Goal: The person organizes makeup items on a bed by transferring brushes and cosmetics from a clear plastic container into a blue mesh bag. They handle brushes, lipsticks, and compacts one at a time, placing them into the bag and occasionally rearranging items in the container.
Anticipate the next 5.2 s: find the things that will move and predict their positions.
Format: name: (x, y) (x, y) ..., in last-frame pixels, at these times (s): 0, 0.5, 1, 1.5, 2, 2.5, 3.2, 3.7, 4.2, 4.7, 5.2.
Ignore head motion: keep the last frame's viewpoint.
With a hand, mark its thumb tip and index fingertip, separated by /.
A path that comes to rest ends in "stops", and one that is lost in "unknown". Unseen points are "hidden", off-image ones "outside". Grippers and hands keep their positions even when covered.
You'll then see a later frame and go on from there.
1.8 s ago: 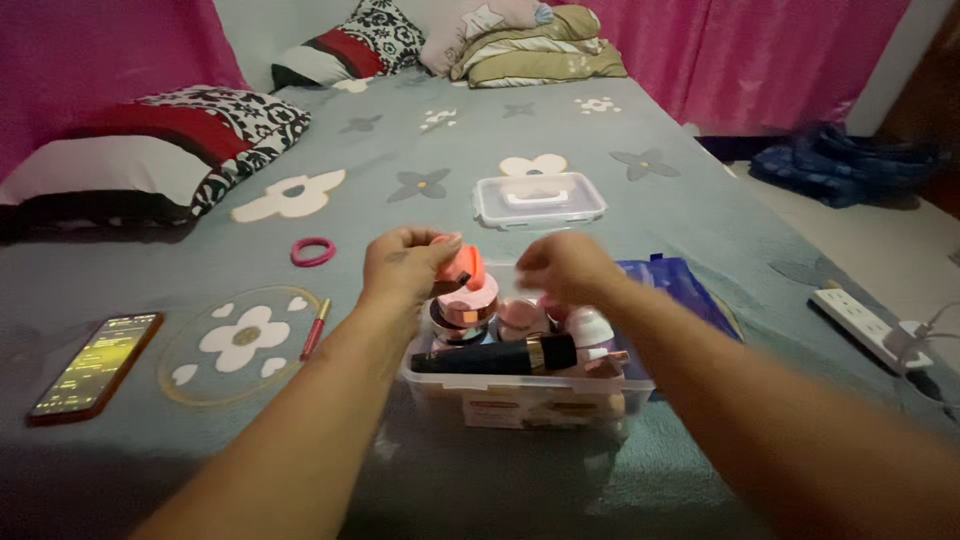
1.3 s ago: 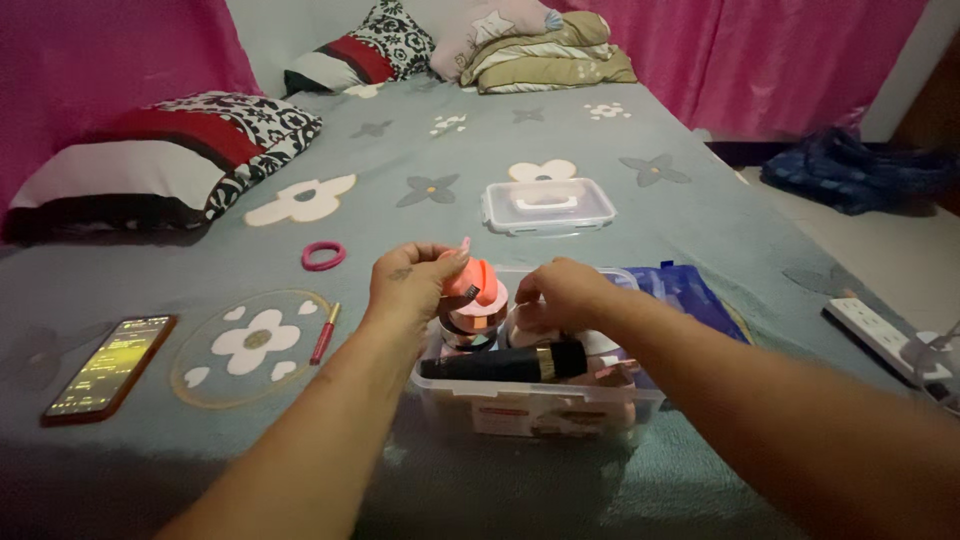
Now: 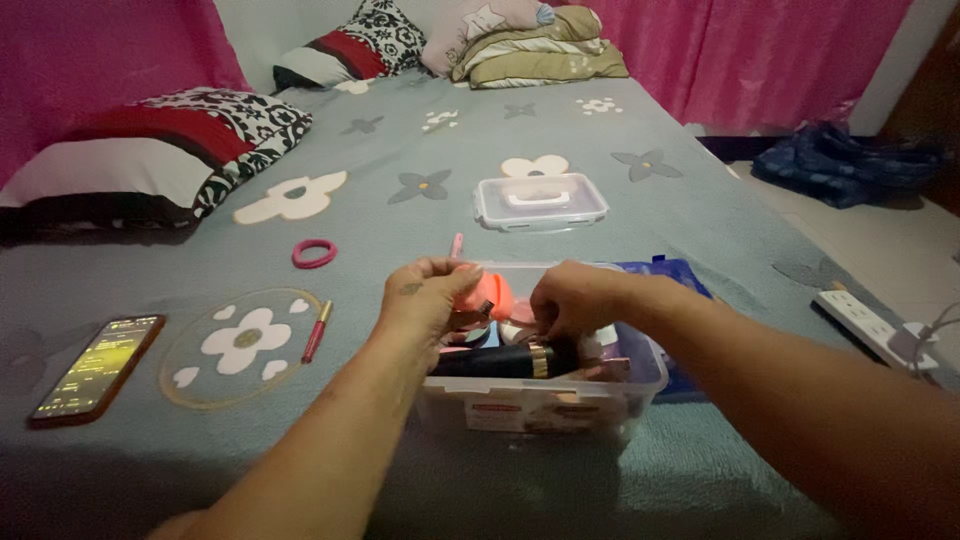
orange hair claw clip: (486, 294) (527, 299) (535, 283) (477, 329) stops
red lip pencil with gold cap: (317, 332) (317, 332) (317, 332) (324, 326) (360, 282) (456, 250) (470, 171) (535, 288) (642, 280) (587, 296) (573, 309)
slim pale pink cosmetic tube: (458, 246) (458, 246) (458, 246) (458, 246) (458, 246) (463, 206) (470, 152) (548, 254) (568, 329) stops
left hand: (475, 267)/(471, 270) (517, 268)/(511, 273) (510, 351)/(515, 332) (330, 311)/(327, 320) (354, 306)/(349, 311) (404, 282)/(397, 284) (465, 190)/(466, 186) (525, 311)/(533, 295) (552, 328)/(530, 335) (539, 309)/(538, 296) (528, 344)/(525, 323)
right hand: (550, 344)/(553, 334) (538, 284)/(527, 284) (543, 269)/(536, 265) (494, 330)/(487, 318) (545, 252)/(541, 255) (613, 249)/(610, 257) (616, 209)/(610, 220) (563, 267)/(567, 271) (695, 248)/(692, 252) (639, 278)/(640, 279) (617, 295)/(617, 292)

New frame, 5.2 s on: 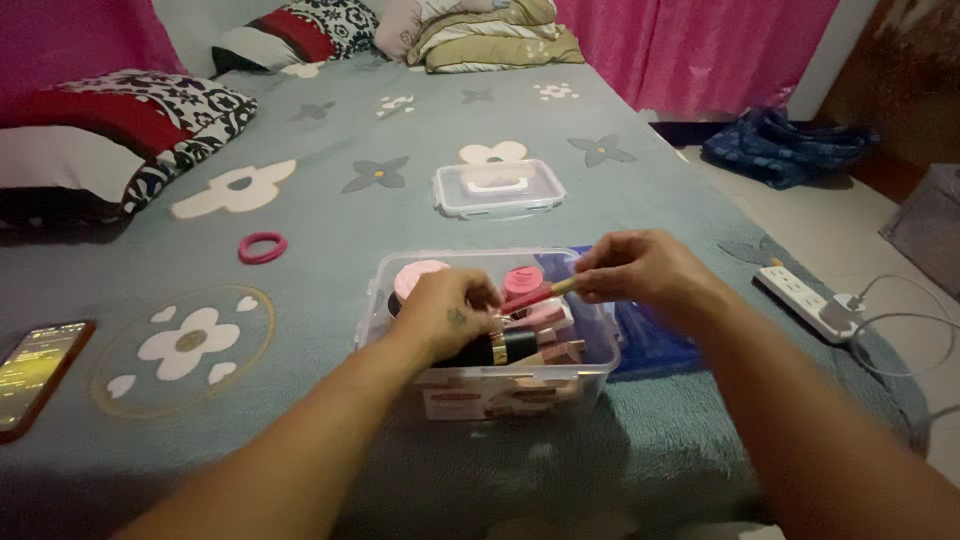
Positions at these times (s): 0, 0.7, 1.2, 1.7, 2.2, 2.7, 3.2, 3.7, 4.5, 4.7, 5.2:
orange hair claw clip: (451, 321) (451, 321) (451, 321) (449, 326) (421, 348) (419, 353) (419, 353) (419, 353) (419, 353) (419, 353) hidden
tall black bottle with gold band: (473, 349) (444, 284) (376, 213) (386, 224) (380, 222) (388, 225) (391, 223) (391, 223) (425, 237) (461, 249) (501, 316)
red lip pencil with gold cap: (540, 294) (565, 263) (444, 345) hidden hidden hidden hidden hidden hidden hidden hidden
slim pale pink cosmetic tube: (537, 320) (537, 320) hidden hidden hidden hidden hidden (462, 305) (555, 243) (561, 248) (598, 241)
left hand: (497, 332)/(494, 310) (464, 261)/(454, 220) (388, 186)/(373, 164) (398, 196)/(383, 176) (394, 191)/(376, 164) (400, 196)/(387, 169) (403, 195)/(390, 167) (402, 192)/(389, 165) (436, 204)/(427, 183) (479, 221)/(472, 195) (532, 337)/(548, 305)
right hand: (583, 279)/(582, 276) (612, 248)/(612, 248) (480, 330)/(487, 322) (467, 320)/(474, 306) (445, 335)/(437, 325) (465, 321)/(469, 315) (518, 332)/(529, 315) (474, 318)/(479, 310) (564, 223)/(554, 226) (566, 223)/(559, 226) (595, 209)/(587, 217)

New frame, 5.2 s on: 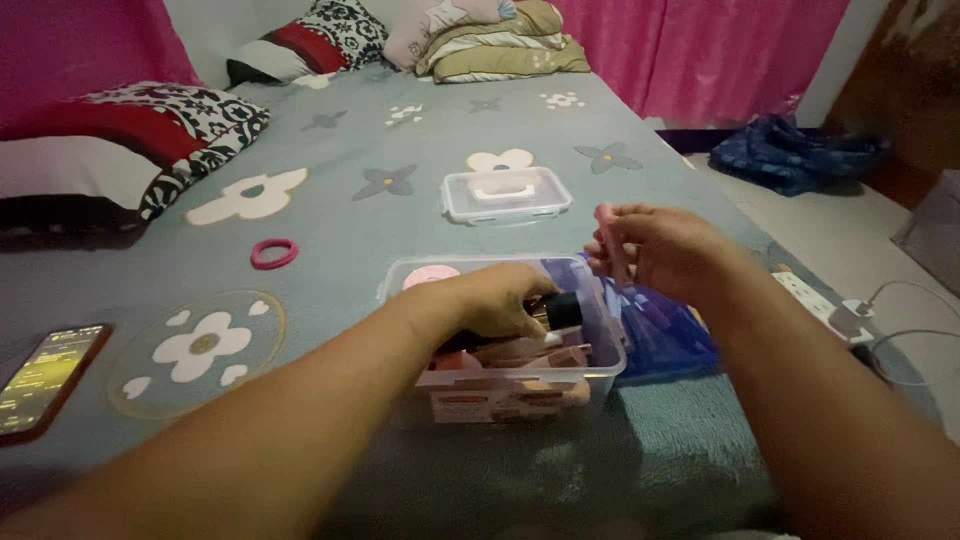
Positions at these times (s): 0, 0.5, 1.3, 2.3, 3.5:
tall black bottle with gold band: (513, 320) (524, 335) (520, 342) (512, 339) (512, 339)
slim pale pink cosmetic tube: (612, 245) (585, 255) (535, 277) hidden (512, 318)
left hand: (545, 341)/(561, 309) (555, 356)/(572, 327) (499, 368)/(496, 327) (491, 304)/(499, 299) (484, 304)/(487, 287)
right hand: (609, 213)/(601, 221) (578, 235)/(568, 233) (529, 264)/(524, 243) (514, 311)/(514, 303) (583, 289)/(580, 279)

